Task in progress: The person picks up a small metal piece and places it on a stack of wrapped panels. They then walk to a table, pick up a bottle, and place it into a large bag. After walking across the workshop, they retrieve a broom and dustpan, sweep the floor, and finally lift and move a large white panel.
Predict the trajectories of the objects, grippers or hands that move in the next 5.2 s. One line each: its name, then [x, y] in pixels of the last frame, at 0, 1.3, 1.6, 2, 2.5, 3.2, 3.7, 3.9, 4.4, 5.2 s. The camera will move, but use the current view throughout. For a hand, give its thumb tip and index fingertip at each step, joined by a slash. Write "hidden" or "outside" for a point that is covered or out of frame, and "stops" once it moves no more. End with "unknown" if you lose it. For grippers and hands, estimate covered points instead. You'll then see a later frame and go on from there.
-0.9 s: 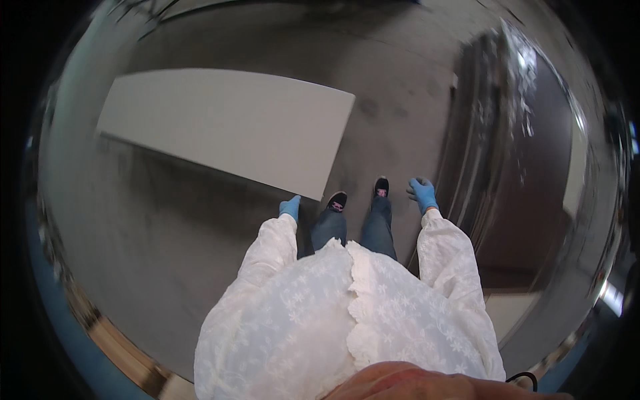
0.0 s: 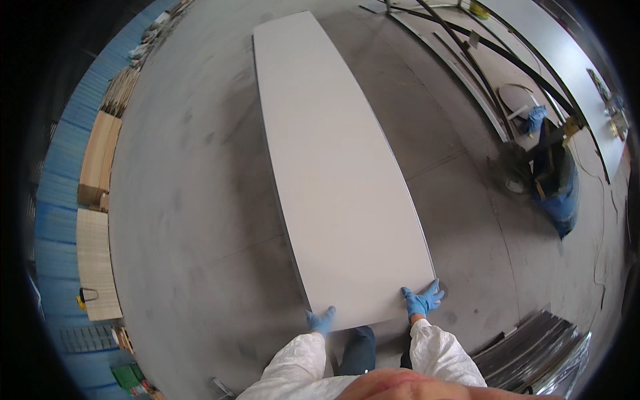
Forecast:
large white panel: [342, 168] [323, 32] [316, 14] outside outside outside outside outside outside outside
left hand: [335, 309]/[307, 309] [341, 107]/[315, 121] [334, 62]/[315, 77] [322, 31]/[307, 43] [307, 7]/[296, 17] outside outside outside outside outside
right hand: [405, 290]/[439, 280] [390, 76]/[412, 67] [374, 42]/[393, 36] [354, 15]/[368, 10] outside outside outside outside outside outside

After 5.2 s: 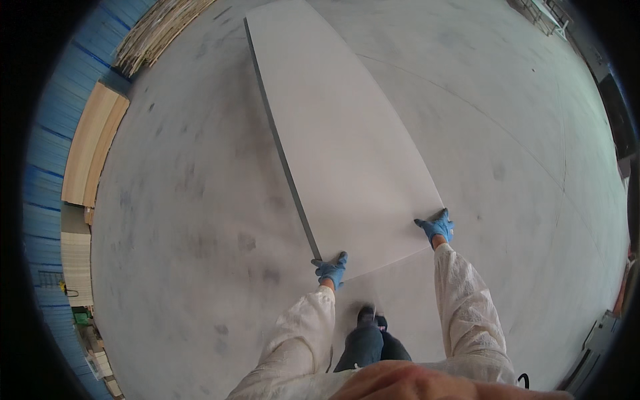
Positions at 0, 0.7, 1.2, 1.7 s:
large white panel: [331, 128] [328, 0] outside outside
left hand: [347, 253]/[313, 261] [362, 53]/[334, 66] [338, 6]/[318, 15] outside/[284, 8]
right hand: [417, 223]/[448, 210] [403, 25]/[419, 23] outside outside

